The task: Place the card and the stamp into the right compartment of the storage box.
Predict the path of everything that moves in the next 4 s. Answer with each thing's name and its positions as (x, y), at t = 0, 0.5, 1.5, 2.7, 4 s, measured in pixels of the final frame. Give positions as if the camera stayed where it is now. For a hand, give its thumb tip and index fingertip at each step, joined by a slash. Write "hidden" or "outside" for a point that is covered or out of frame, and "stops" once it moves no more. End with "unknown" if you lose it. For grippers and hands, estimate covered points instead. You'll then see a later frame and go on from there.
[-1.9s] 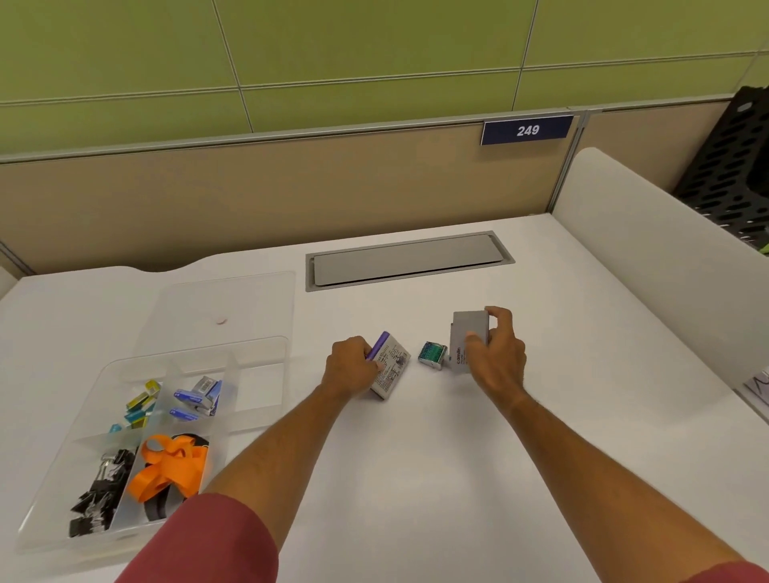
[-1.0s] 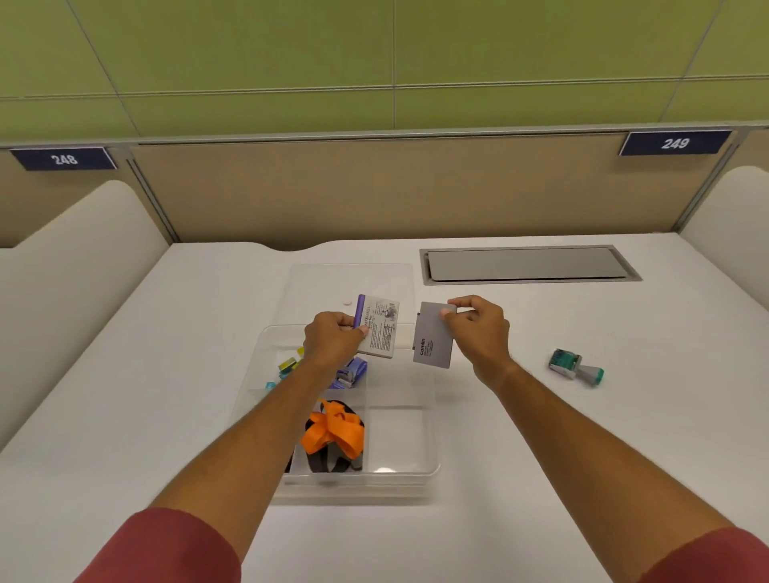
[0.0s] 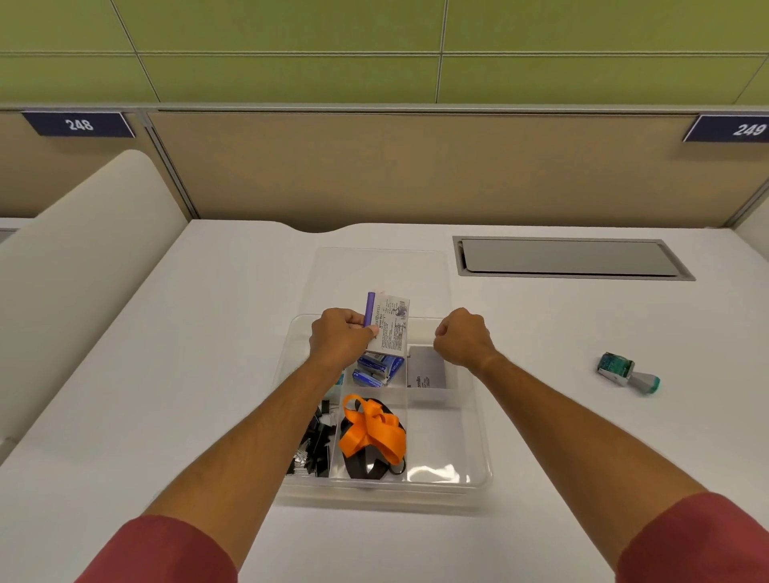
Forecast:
white card with purple stripe: (388, 323) (421, 336) (430, 362) stops
teal and gray stamp: (627, 373) (627, 373) (627, 373) (627, 373) (522, 363)
left hand: (377, 325)/(366, 327) (408, 337)/(400, 337) (403, 326)/(385, 307) (568, 386)/(539, 323) (483, 386)/(455, 320)
right hand: (442, 339)/(443, 344) (434, 313)/(438, 314) (435, 331)/(438, 335) (593, 380)/(626, 345) (506, 372)/(529, 343)

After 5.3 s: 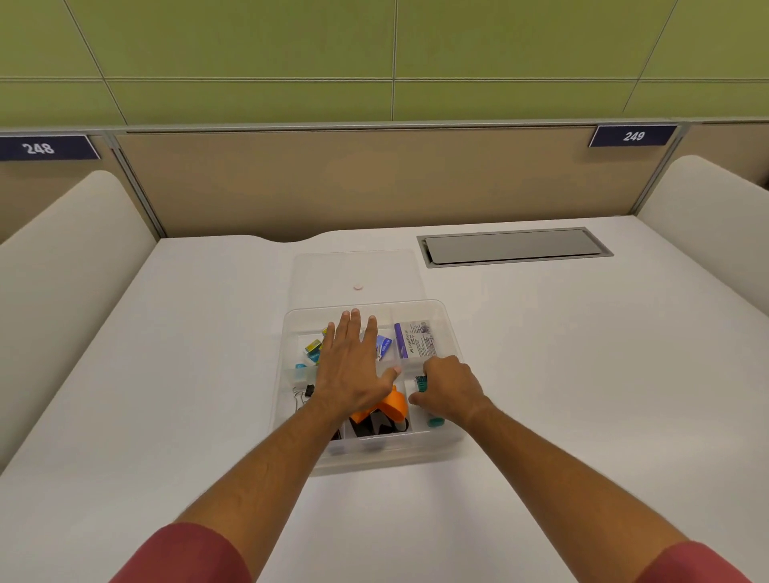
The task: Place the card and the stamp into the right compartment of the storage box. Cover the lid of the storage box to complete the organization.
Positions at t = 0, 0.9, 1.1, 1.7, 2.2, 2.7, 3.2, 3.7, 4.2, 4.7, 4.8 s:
clear plastic lid: (358, 286) (358, 286) (358, 286) (358, 286) (358, 286) (358, 286) (357, 285) (357, 278) (357, 245) (363, 243) (368, 251)
left hand: (398, 362)/(370, 311) (307, 359)/(270, 336) (307, 356)/(283, 347) (293, 337)/(277, 337) (293, 331)/(271, 331) (300, 286)/(275, 287) (287, 261)/(282, 280) (274, 252)/(288, 273) (257, 226)/(271, 240) (253, 240)/(261, 246) (257, 253)/(260, 255)
right hand: (404, 394)/(421, 364) (431, 343)/(452, 333) (429, 344)/(447, 333) (439, 325)/(447, 325) (428, 313)/(444, 303) (404, 278)/(420, 270) (412, 274)/(417, 269) (429, 271)/(429, 263) (430, 247)/(429, 234) (456, 248)/(453, 241) (464, 253)/(458, 249)

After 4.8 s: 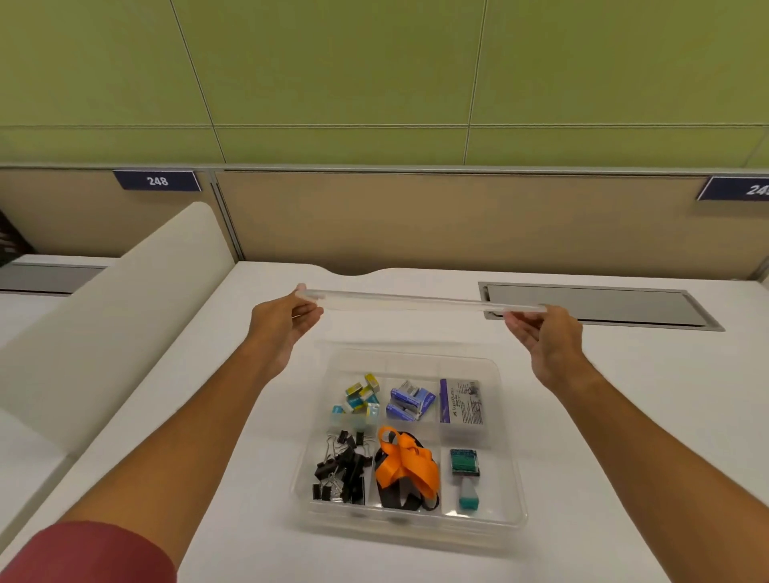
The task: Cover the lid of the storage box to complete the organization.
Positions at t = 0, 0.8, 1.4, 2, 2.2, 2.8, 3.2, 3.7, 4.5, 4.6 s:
clear plastic lid: (419, 303) (404, 387) (411, 413) (410, 406) stops
left hand: (309, 296)/(312, 298) (304, 381)/(300, 373) (318, 399)/(313, 400) (317, 396)/(311, 395) (317, 393)/(311, 393) (307, 473)/(301, 442) (306, 476)/(301, 445) (301, 426)/(305, 426) (311, 405)/(313, 399) (312, 388)/(314, 387)
right hand: (526, 318)/(519, 313) (503, 398)/(507, 398) (508, 417)/(511, 421) (502, 404)/(505, 407) (499, 397)/(502, 399) (492, 490)/(510, 427) (493, 494)/(509, 434) (509, 426)/(512, 432) (496, 398)/(502, 406) (496, 387)/(501, 397)

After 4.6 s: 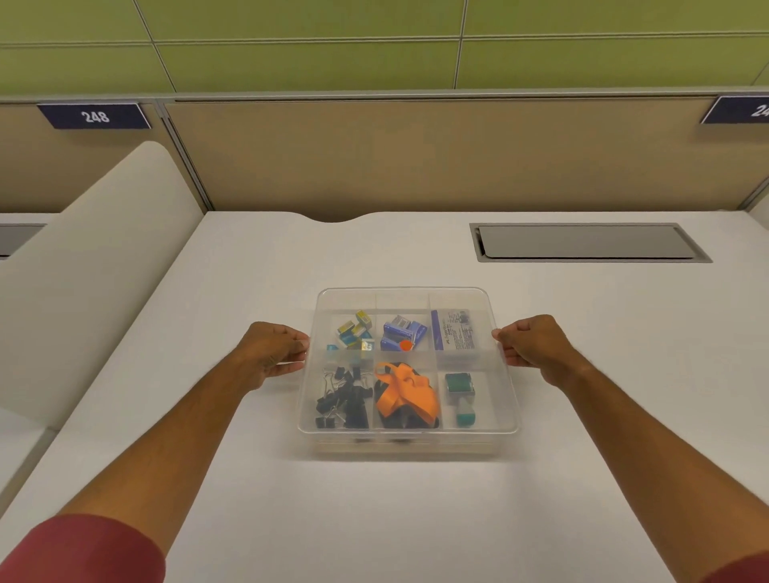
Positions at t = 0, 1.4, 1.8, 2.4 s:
left hand: (304, 343)/(306, 342) (325, 285)/(322, 296) (326, 286)/(321, 296) (344, 283)/(332, 294)
right hand: (494, 330)/(499, 339) (476, 284)/(487, 298) (474, 285)/(483, 296) (455, 279)/(466, 298)

